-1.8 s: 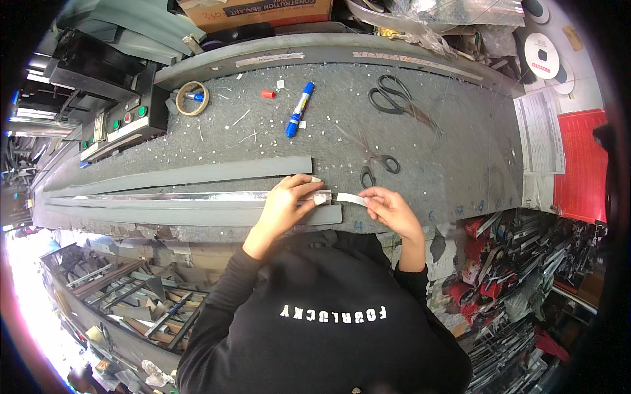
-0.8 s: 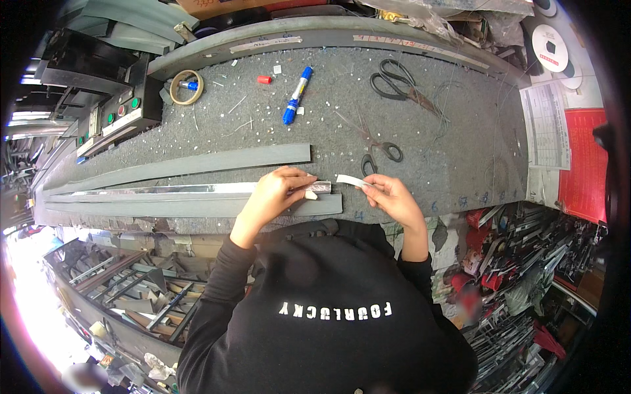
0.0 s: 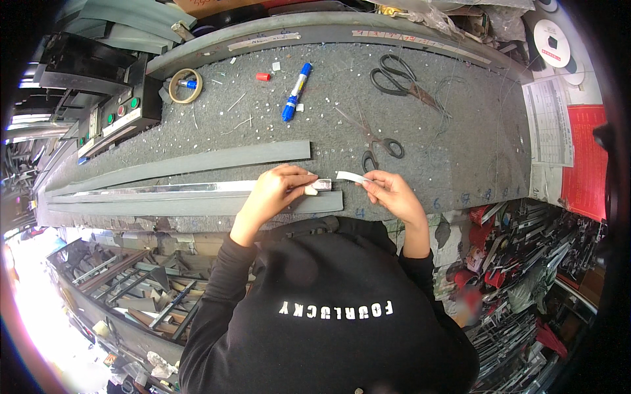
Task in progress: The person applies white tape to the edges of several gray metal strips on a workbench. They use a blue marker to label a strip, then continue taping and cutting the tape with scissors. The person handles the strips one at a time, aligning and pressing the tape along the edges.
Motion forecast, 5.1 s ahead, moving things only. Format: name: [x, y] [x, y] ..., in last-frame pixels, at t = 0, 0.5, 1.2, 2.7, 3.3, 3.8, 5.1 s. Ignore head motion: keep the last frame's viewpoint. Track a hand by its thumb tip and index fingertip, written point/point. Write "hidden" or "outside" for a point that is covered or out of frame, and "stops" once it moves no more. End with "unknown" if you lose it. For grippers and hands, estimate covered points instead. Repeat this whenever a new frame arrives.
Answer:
thin flexible gray-white strip: [356, 177] [355, 177] [353, 177] [345, 195] [348, 195] [347, 192] [349, 177]
left hand: [304, 192]/[314, 177] [305, 189]/[314, 178] [306, 183]/[306, 177] [312, 198]/[323, 180] [313, 197]/[319, 184] [312, 195]/[318, 179] [322, 189]/[325, 169]
right hand: [363, 184]/[361, 190] [364, 182]/[356, 184] [363, 183]/[356, 190] [355, 195]/[352, 207] [359, 194]/[355, 207] [356, 195]/[351, 205] [362, 182]/[358, 174]

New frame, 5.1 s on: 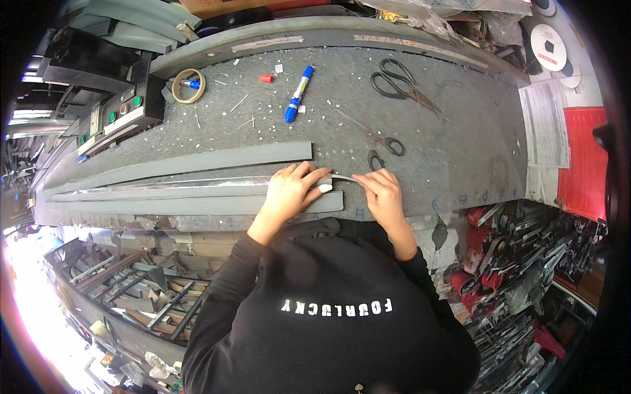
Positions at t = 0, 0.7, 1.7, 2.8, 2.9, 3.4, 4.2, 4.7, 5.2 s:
long gray channel strip: [202, 184] [200, 196] [204, 200] [194, 200] [194, 199] [191, 199] stops
thin flexible gray-white strip: [349, 178] [368, 191] [354, 191] [362, 195] [345, 194] [360, 202] [355, 195] [361, 209] [355, 203]
left hand: [323, 189]/[325, 170] [324, 205]/[321, 183] [330, 210]/[327, 188] [329, 210]/[322, 193] [328, 212]/[322, 194] [328, 211]/[321, 193] [330, 213]/[323, 193] [335, 210]/[322, 195] [334, 209]/[322, 193]
right hand: [362, 183]/[358, 175] [372, 196]/[371, 202] [360, 191]/[375, 202] [349, 194]/[366, 207] [345, 199]/[362, 209] [342, 194]/[354, 208] [346, 196]/[362, 208] [337, 194]/[353, 206] [337, 196]/[353, 208]

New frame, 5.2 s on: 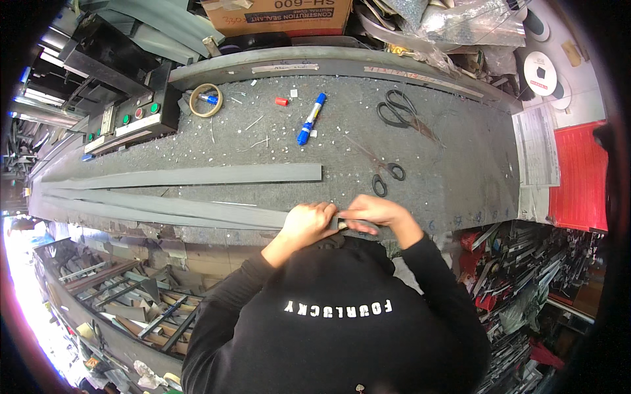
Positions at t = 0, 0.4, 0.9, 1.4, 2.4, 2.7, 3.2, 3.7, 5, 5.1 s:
long gray channel strip: [197, 209] [199, 210] [200, 210] [201, 211] [197, 210] [196, 209] [189, 213] [201, 221] [192, 182] [192, 182]
thin flexible gray-white strip: [359, 224] [355, 215] [344, 221] [358, 226] [356, 230] [341, 216] [353, 226] [398, 226] [360, 215] [358, 215]
blue permanent marker: [313, 118] [313, 118] [313, 118] [313, 118] [313, 118] [313, 118] [313, 118] [313, 118] [425, 191] [450, 184]
blue marker cap: [303, 138] [303, 138] [303, 138] [303, 138] [303, 138] [303, 138] [303, 138] [303, 138] [397, 217] [398, 234]
left hand: [338, 229]/[328, 213] [338, 230]/[329, 213] [335, 230]/[327, 212] [334, 231]/[328, 215] [331, 228]/[325, 214] [331, 227]/[324, 213] [323, 227]/[322, 207] [350, 231]/[343, 214] [405, 222]/[378, 238] [409, 230]/[384, 251]
right hand: [342, 216]/[357, 228] [348, 213]/[361, 227] [339, 214]/[353, 228] [344, 218]/[358, 232] [332, 217]/[344, 230] [342, 218]/[358, 229] [372, 240]/[368, 253] [413, 239]/[410, 250] [431, 168]/[422, 191] [461, 164]/[451, 184]

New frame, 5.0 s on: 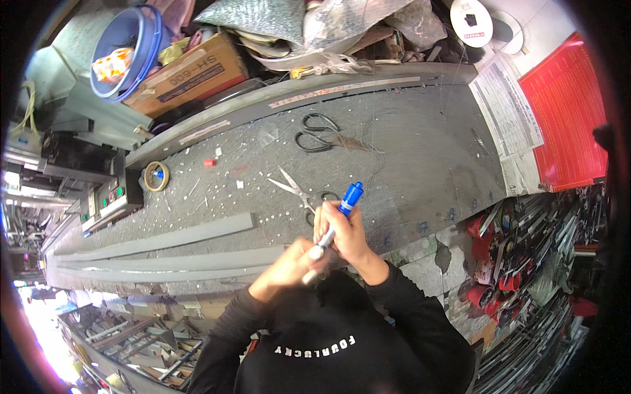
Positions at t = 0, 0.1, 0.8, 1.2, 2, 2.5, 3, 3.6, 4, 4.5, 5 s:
blue permanent marker: [338, 219] [363, 204] [366, 103] [359, 102] [356, 98] [357, 98] [355, 98] [353, 97] [352, 96] stops
blue marker cap: [319, 250] [325, 267] [266, 207] hidden hidden hidden hidden hidden hidden hidden hidden
left hand: [323, 256]/[310, 273] [324, 265]/[315, 285] [275, 194]/[270, 221] [276, 205]/[266, 221] [275, 211]/[264, 223] [277, 215]/[263, 224] [266, 235]/[260, 228] [274, 222]/[263, 226] [275, 219]/[264, 224] [276, 218]/[264, 224] [268, 234]/[263, 225]
right hand: [336, 193]/[334, 220] [374, 176]/[365, 204] [347, 102]/[347, 98] [347, 99]/[356, 94] stops

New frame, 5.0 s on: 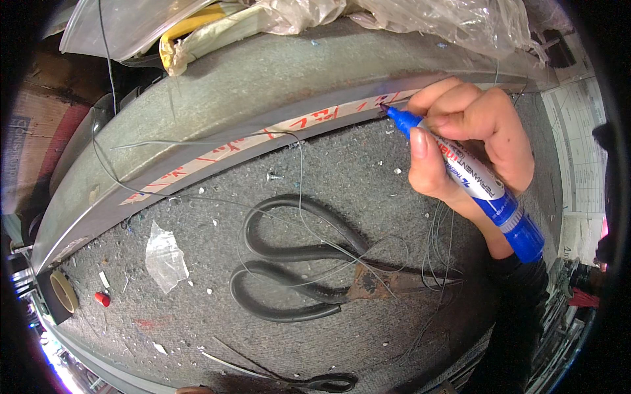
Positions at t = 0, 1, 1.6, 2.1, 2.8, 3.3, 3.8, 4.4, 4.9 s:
long gray channel strip: [99, 370] [99, 370] [99, 370] [99, 370] [99, 370] [119, 382] [133, 388] [136, 393] outside
blue permanent marker: [469, 178] [503, 247] outside outside [296, 348] [98, 282] stops
blue marker cap: hidden [224, 324] outside outside [304, 365] [107, 302] stops
left hand: outside [233, 364]/[220, 358] outside outside outside outside/[230, 389] outside/[268, 393] outside outside
right hand: [407, 135]/[445, 127] [475, 260]/[484, 265] unknown

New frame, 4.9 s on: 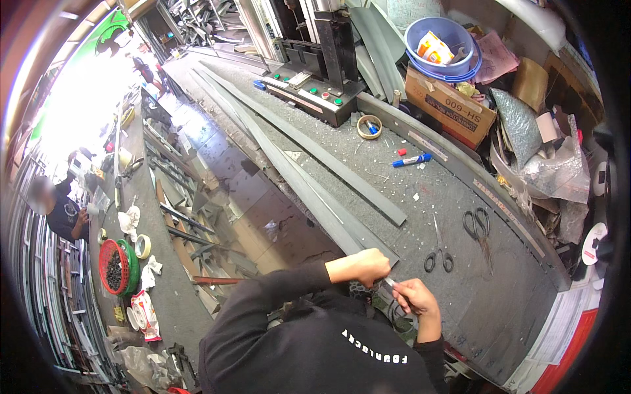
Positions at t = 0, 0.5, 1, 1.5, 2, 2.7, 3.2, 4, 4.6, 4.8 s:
thin flexible gray-white strip: [391, 285] [377, 289] [392, 285] [378, 290] [385, 277] [432, 296] [395, 284] [394, 276] [390, 279] [386, 279]
left hand: [366, 280]/[372, 271] [365, 285]/[370, 276] [368, 283]/[373, 273] [368, 285]/[372, 276] [372, 277]/[376, 266] [394, 265]/[393, 252] [378, 281]/[382, 268] [371, 275]/[376, 264] [365, 278]/[371, 268] [365, 279]/[370, 267]
right hand: [388, 283]/[388, 295] [388, 282]/[385, 294] [389, 282]/[387, 296] [388, 277]/[383, 290] [383, 282]/[380, 295] [443, 348]/[448, 344] [402, 283]/[399, 294] [402, 280]/[400, 289] [395, 280]/[397, 295] [391, 276]/[390, 291]

